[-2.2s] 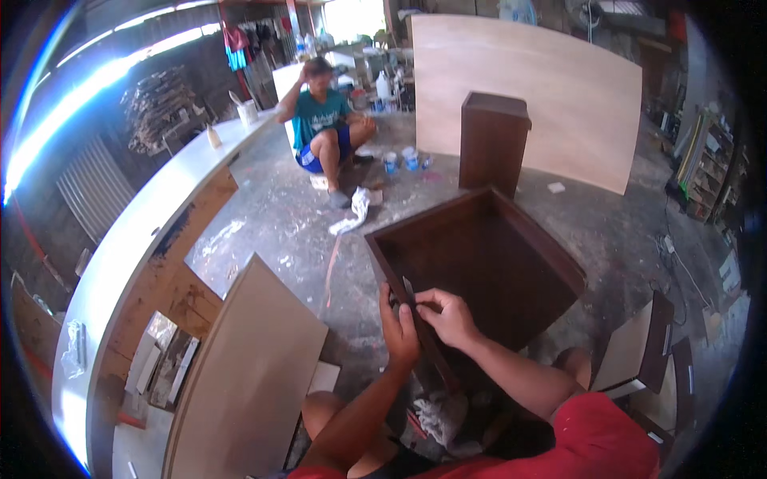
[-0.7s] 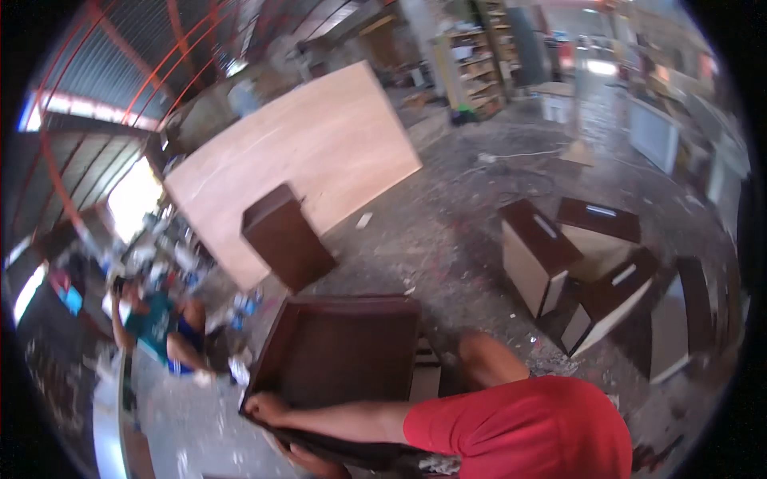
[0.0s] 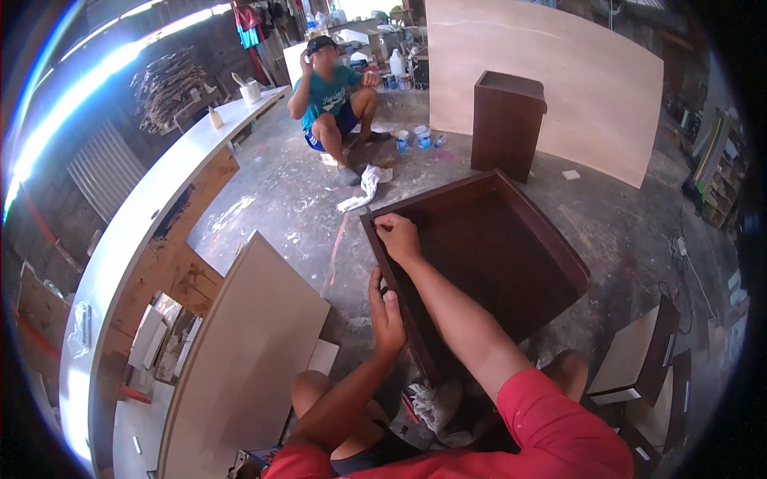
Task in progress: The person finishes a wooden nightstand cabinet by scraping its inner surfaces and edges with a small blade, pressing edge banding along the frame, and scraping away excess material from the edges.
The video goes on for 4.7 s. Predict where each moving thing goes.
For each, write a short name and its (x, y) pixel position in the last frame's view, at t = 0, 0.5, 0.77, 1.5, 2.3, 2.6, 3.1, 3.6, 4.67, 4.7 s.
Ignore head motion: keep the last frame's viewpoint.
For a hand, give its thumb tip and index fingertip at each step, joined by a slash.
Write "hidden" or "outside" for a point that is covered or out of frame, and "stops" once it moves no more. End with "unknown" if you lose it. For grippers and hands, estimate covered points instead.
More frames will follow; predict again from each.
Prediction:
small metal scraper blade: (376, 226) (378, 152) (378, 150) (382, 150) (379, 192) (375, 187) (367, 120) (354, 102) hidden hidden
left hand: (390, 292)/(377, 270) (382, 244)/(370, 220) (386, 236)/(364, 211) (384, 228)/(357, 201) (358, 207)/(344, 204) (347, 201)/(340, 201) (368, 215)/(340, 188) (404, 286)/(362, 246) (413, 296)/(361, 248) (413, 296)/(363, 248)
right hand: (377, 227)/(378, 221) (381, 164)/(385, 160) (380, 160)/(384, 156) (389, 160)/(391, 156) (389, 202)/(390, 199) (384, 196)/(386, 192) (369, 135)/(377, 127) (355, 109)/(362, 100) (359, 131)/(356, 132) (359, 132)/(356, 133)

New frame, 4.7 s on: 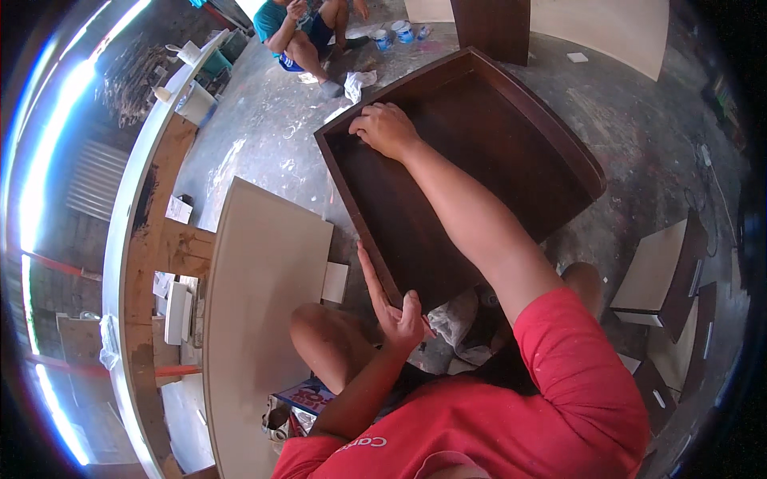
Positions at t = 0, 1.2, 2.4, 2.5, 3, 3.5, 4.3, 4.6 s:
small metal scraper blade: hidden (338, 135) (405, 123) (397, 121) (386, 119) (383, 127) (385, 133) (375, 149)
left hand: (414, 295)/(364, 247) (407, 319)/(351, 307) (402, 329)/(386, 305) (400, 328)/(382, 303) (397, 328)/(380, 310) (397, 345)/(376, 330) (396, 348)/(373, 333) (396, 342)/(385, 321)
right hand: (360, 131)/(358, 132) (341, 141)/(342, 134) (401, 133)/(408, 130) (396, 132)/(403, 129) (383, 126)/(392, 116) (382, 128)/(402, 110) (386, 127)/(408, 107) (378, 138)/(409, 121)

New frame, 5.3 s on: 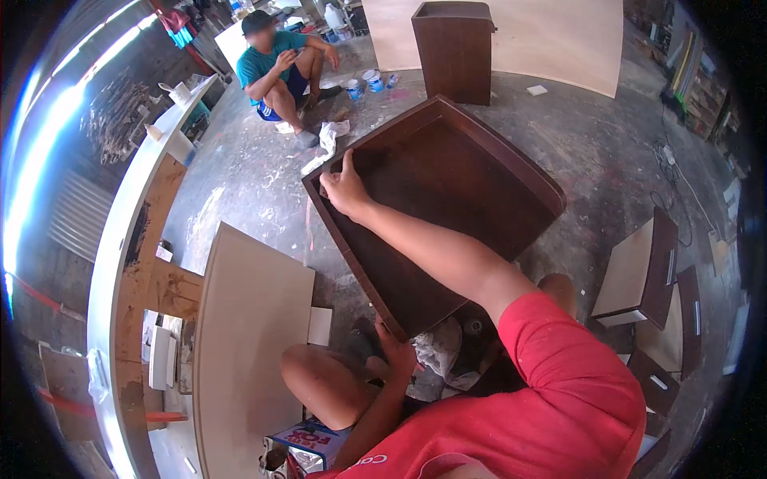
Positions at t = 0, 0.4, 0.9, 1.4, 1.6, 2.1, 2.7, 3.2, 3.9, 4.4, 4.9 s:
small metal scraper blade: (324, 187) (375, 124) (406, 117) (405, 131) (407, 138) (394, 152) (389, 165) (381, 165) (380, 165) (364, 172) (357, 173)
left hand: (404, 328)/(385, 310) (401, 328)/(385, 307) (397, 336)/(379, 319) (397, 350)/(382, 327) (402, 351)/(386, 330) (405, 355)/(386, 334) (410, 353)/(395, 331) (419, 346)/(402, 323) (422, 346)/(406, 322) (429, 341)/(410, 321) (427, 343)/(414, 321)
right hand: (327, 176)/(355, 152) (370, 128)/(385, 116) (403, 120)/(415, 115) (403, 134)/(412, 132) (406, 140)/(414, 138) (393, 155)/(402, 152) (388, 166)/(396, 163) (380, 171)/(391, 163) (379, 172)/(389, 166) (368, 179)/(376, 172) (366, 180)/(372, 175)

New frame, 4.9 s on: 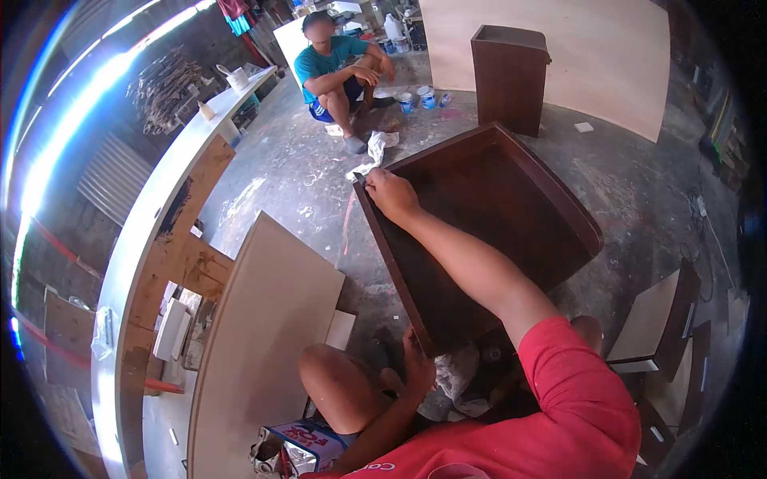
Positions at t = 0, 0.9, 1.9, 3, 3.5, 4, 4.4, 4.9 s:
small metal scraper blade: (360, 180) (414, 149) (411, 144) hidden hidden hidden hidden hidden
left hand: (431, 347)/(417, 325) (375, 205)/(351, 190) (323, 228)/(328, 226) (399, 208)/(373, 196) (395, 213)/(371, 197) stops
right hand: (368, 187)/(374, 181) (408, 155)/(413, 154) (416, 155)/(415, 151) (394, 176)/(388, 175) (430, 156)/(436, 156) (481, 133)/(486, 137) (499, 126)/(501, 131) (500, 126)/(503, 128)

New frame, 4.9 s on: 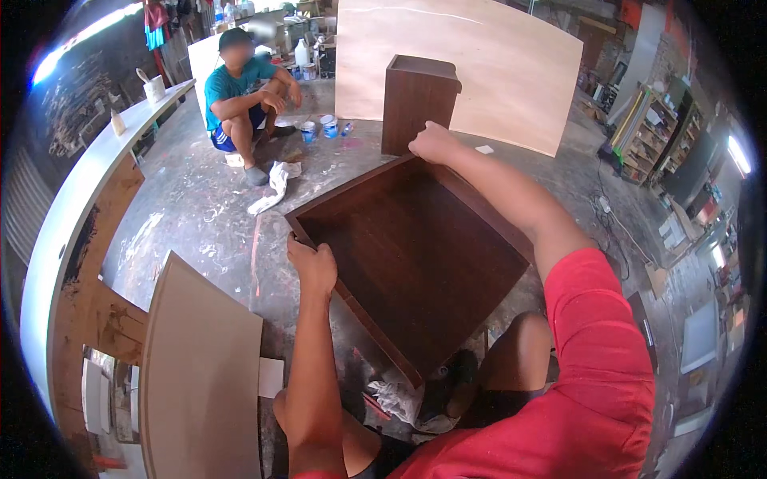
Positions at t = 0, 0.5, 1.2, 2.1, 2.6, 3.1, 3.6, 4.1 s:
small metal scraper blade: hidden hidden hidden hidden (544, 313) (547, 292) (548, 300) (549, 299)
left hand: (323, 246)/(295, 231) (322, 244)/(293, 230) (307, 222)/(286, 213) (272, 207)/(283, 218) (296, 212)/(282, 211) (352, 186)/(330, 186) (408, 156)/(394, 155) (427, 185)/(425, 156)
right hand: (425, 151)/(427, 153) (441, 155)/(441, 156) (532, 239)/(533, 244) (533, 328)/(537, 324) (538, 306)/(545, 299) (537, 294)/(550, 277) (541, 302)/(549, 285) (542, 300)/(550, 284)

